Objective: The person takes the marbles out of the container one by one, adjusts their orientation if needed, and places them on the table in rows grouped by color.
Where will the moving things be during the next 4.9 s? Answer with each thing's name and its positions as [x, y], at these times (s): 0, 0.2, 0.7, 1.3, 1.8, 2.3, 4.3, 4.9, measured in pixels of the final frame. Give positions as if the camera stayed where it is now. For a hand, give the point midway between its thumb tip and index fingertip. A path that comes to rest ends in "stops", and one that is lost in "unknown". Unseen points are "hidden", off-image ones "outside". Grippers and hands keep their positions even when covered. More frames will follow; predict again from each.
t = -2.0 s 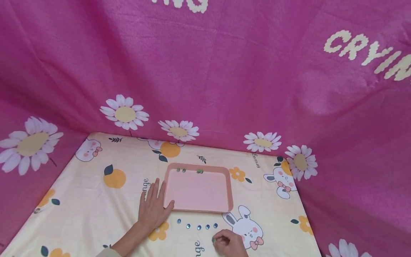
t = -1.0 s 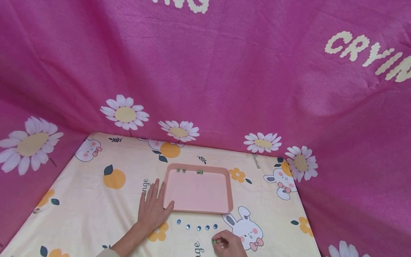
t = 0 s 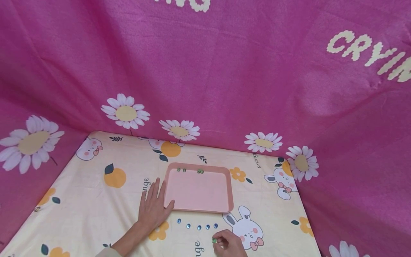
green glass marble: [202, 171] [202, 171] [202, 171] [202, 171] [202, 171] [202, 171] [207, 171] [212, 174]
right hand: [214, 236] [215, 232] [218, 200] [213, 175] [209, 171] [204, 169] [209, 171] [213, 174]

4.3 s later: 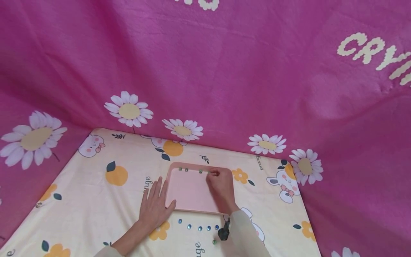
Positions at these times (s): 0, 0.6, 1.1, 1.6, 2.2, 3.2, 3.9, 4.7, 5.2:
green glass marble: [209, 172] [214, 175] [213, 197] [214, 215] [211, 231] [211, 238] stops
right hand: [211, 171] [216, 175] [215, 193] [215, 212] [212, 227] [211, 235] [210, 236] [209, 236] [212, 227]

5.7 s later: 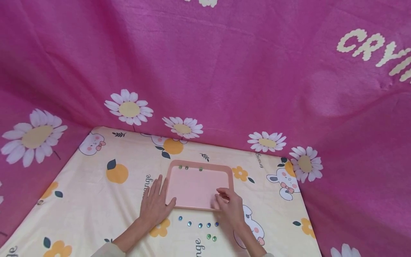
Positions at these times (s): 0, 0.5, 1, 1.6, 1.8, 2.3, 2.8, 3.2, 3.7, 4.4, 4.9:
green glass marble: [200, 169] [200, 169] [200, 169] [200, 169] [200, 169] [201, 170] [203, 169] [201, 175] [202, 181] [200, 210] [199, 224]
right hand: [218, 189] [211, 174] [207, 172] [203, 170] [203, 170] [204, 169] [205, 169] [204, 174] [204, 179] [203, 208] [202, 221]

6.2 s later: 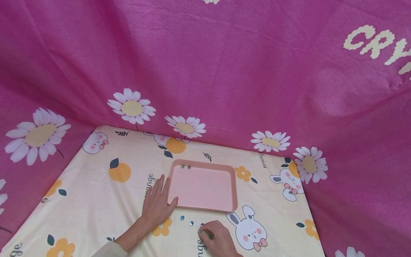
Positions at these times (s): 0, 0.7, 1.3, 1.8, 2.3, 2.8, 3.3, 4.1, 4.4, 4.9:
right hand: [202, 227] [201, 228] [200, 230] [200, 227] [202, 202] [202, 183] [198, 175] [196, 170] stops

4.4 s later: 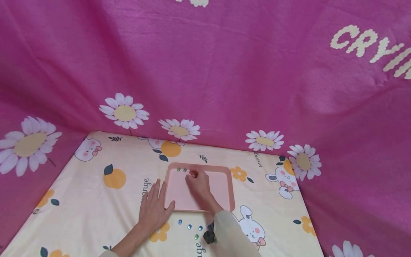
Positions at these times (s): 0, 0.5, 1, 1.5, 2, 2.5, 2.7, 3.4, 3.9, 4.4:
green glass marble: [185, 170] [185, 170] [185, 170] [185, 170] [187, 170] [189, 172] [190, 174] [194, 196] [194, 216] [191, 228]
right hand: [192, 171] [191, 170] [189, 170] [190, 170] [191, 170] [193, 172] [193, 173] [197, 193] [196, 213] [193, 225]

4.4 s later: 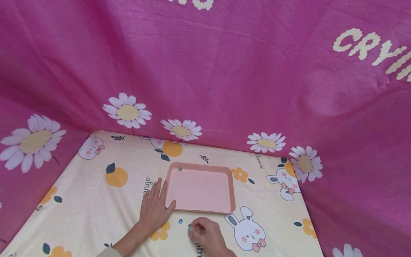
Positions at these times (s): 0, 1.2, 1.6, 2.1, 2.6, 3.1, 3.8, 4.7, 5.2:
green glass marble: [191, 228] [190, 233] stops
right hand: [193, 225] [193, 229] [192, 230] [193, 232] [193, 232] [193, 232] [191, 196] [184, 169] [185, 168]

